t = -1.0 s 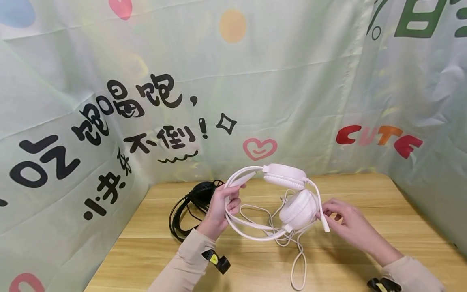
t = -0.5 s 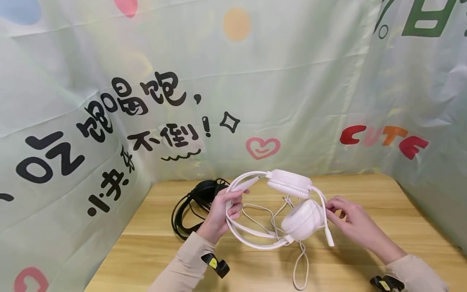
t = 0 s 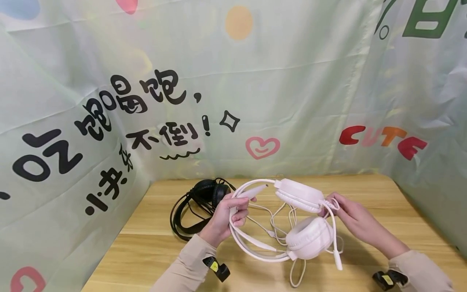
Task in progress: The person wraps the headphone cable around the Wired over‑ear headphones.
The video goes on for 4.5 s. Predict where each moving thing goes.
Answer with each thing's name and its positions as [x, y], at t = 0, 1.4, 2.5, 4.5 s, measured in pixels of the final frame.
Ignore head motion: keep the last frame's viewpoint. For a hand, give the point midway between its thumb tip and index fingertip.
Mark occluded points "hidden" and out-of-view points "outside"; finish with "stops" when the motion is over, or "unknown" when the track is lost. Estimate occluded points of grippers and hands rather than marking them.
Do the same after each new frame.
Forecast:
white over-ear headphones with cable: [287, 219] [283, 243] [283, 244] [285, 210]
left hand: [256, 200] [253, 216] [254, 220] [250, 196]
right hand: [331, 208] [334, 222] [322, 203] [273, 207]

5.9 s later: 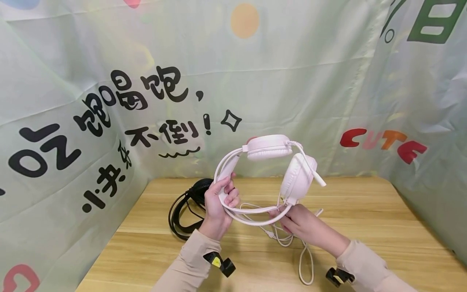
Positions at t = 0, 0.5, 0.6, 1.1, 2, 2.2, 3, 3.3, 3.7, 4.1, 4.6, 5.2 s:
white over-ear headphones with cable: [270, 177] [266, 174] [266, 174] [263, 172] [262, 174] [263, 175] [262, 173] [262, 173] [256, 168] [258, 174] [263, 179] [271, 185]
left hand: [235, 176] [232, 175] [232, 175] [230, 173] [230, 173] [230, 173] [228, 170] [227, 169] [224, 169] [226, 171] [231, 173] [242, 175]
right hand: [278, 221] [276, 228] [276, 229] [276, 237] [292, 264] [295, 268] [300, 279] [306, 284] [311, 291] [319, 279] [330, 237] [321, 200]

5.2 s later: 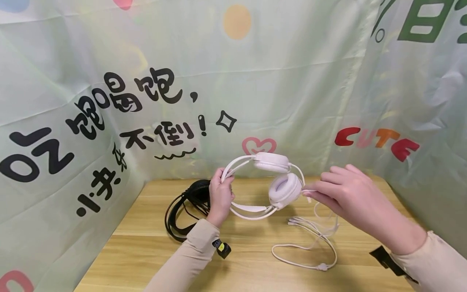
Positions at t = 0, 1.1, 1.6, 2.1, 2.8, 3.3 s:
white over-ear headphones with cable: [266, 185] [279, 198] [282, 199] [278, 200] [278, 219] [280, 229]
left hand: [237, 175] [253, 178] [259, 175] [254, 181] [254, 189] [256, 191]
right hand: [314, 200] [295, 172] [284, 173] [286, 171] [293, 181] [293, 183]

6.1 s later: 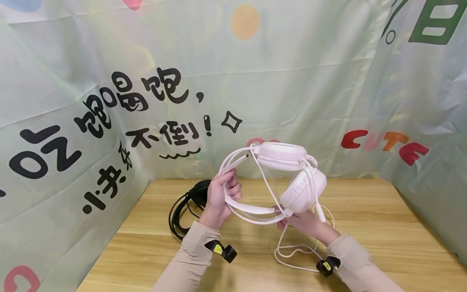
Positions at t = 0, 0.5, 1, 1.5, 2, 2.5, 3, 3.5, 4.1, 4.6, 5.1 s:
white over-ear headphones with cable: [274, 182] [267, 174] [262, 172] [261, 172] [257, 172] [250, 179] [252, 182] [253, 185] [262, 192] [267, 198] [273, 204]
left hand: [237, 173] [231, 171] [227, 173] [227, 173] [224, 175] [219, 184] [221, 184] [223, 187] [230, 190] [236, 191] [242, 193]

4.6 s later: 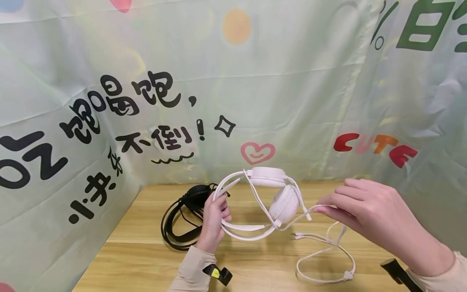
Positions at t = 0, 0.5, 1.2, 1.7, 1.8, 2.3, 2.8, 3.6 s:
white over-ear headphones with cable: [262, 203] [268, 209] [275, 221] [280, 227] [280, 227] [282, 240] [282, 239] [279, 229]
left hand: [230, 196] [236, 198] [243, 202] [248, 205] [248, 206] [250, 212] [250, 212] [246, 209]
right hand: [327, 213] [317, 201] [300, 197] [281, 203] [279, 203] [281, 200] [283, 194] [272, 183]

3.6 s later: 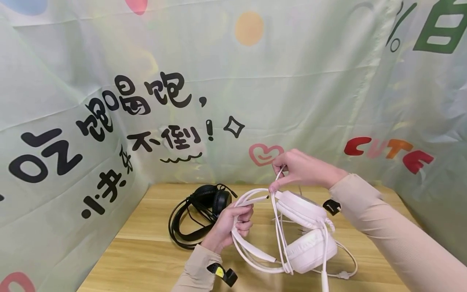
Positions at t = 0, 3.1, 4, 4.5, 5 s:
white over-ear headphones with cable: [287, 232] [262, 192] [248, 180] [244, 179] [238, 177]
left hand: [254, 210] [231, 192] [219, 190] [216, 191] [212, 189]

